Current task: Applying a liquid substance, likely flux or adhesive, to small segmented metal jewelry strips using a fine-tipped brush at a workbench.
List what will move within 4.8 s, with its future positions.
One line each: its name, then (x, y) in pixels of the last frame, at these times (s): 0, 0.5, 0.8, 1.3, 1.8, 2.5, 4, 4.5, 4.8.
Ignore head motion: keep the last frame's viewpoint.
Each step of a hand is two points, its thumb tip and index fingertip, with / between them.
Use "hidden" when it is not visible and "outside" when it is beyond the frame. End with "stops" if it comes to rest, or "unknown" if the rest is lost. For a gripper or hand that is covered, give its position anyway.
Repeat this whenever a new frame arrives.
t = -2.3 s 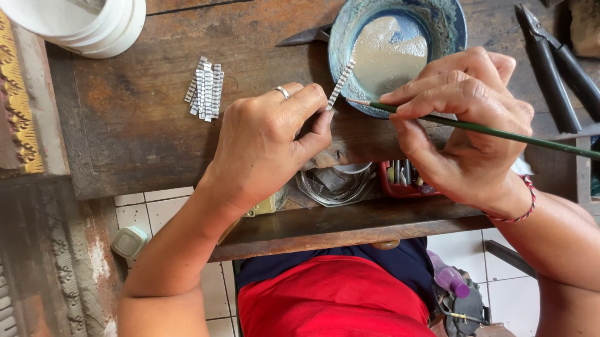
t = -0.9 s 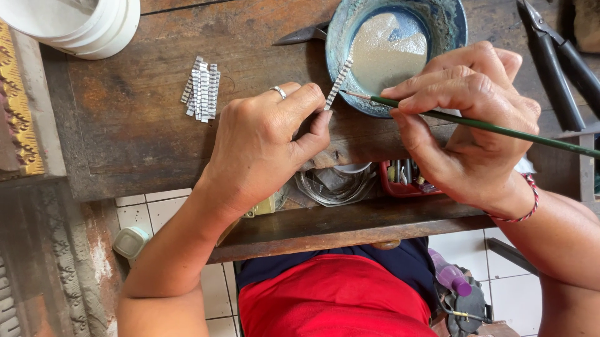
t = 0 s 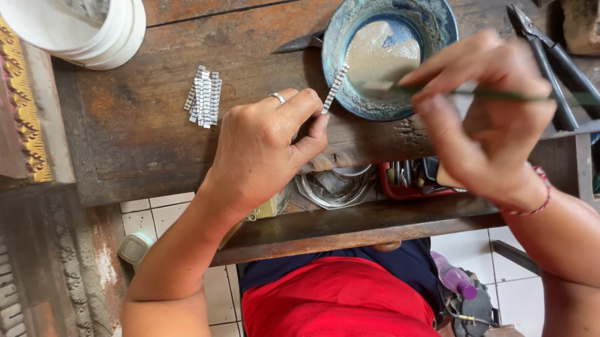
green fine-tipped paintbrush: (492, 94) (515, 37) (511, 41) (502, 72) (472, 145) (466, 144) (463, 144) stops
right hand: (426, 85)/(428, 95) (445, 40)/(466, 34) (439, 42)/(468, 37) (442, 73)/(473, 67) (388, 117)/(401, 128) (381, 116)/(392, 125) stops

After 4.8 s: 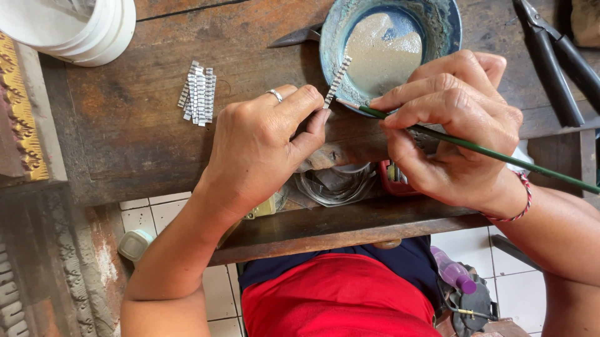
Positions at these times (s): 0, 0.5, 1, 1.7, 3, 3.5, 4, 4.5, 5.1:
green fine-tipped paintbrush: (468, 145) (467, 146) (467, 148) (468, 147) (472, 148) (475, 150) (482, 146) (507, 118) (512, 110)
right hand: (387, 114)/(394, 123) (388, 113)/(395, 123) (390, 118)/(393, 125) (390, 113)/(393, 123) (389, 114)/(395, 124) (389, 116)/(396, 129) (397, 112)/(406, 123) (428, 84)/(434, 101) (435, 75)/(439, 94)

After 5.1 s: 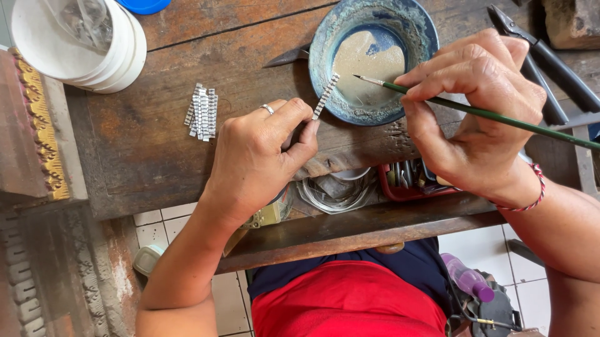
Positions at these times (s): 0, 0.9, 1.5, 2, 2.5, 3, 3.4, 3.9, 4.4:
green fine-tipped paintbrush: (483, 112) (510, 52) (488, 30) (455, 88) (456, 22) (452, 28) (467, 55) (451, 81) (449, 82)
segmented silver metal strip: (325, 95) (320, 107) (318, 108) stops
left hand: (307, 121)/(303, 126) (292, 118)/(292, 121) (287, 116)/(288, 122) stops
right hand: (411, 85)/(416, 101) (427, 51)/(445, 33) (424, 41)/(445, 34) (403, 88)/(406, 86) (435, 23)/(457, 11) (421, 31)/(439, 27) (422, 67)/(457, 50) (387, 92)/(411, 85) (383, 95)/(408, 87)

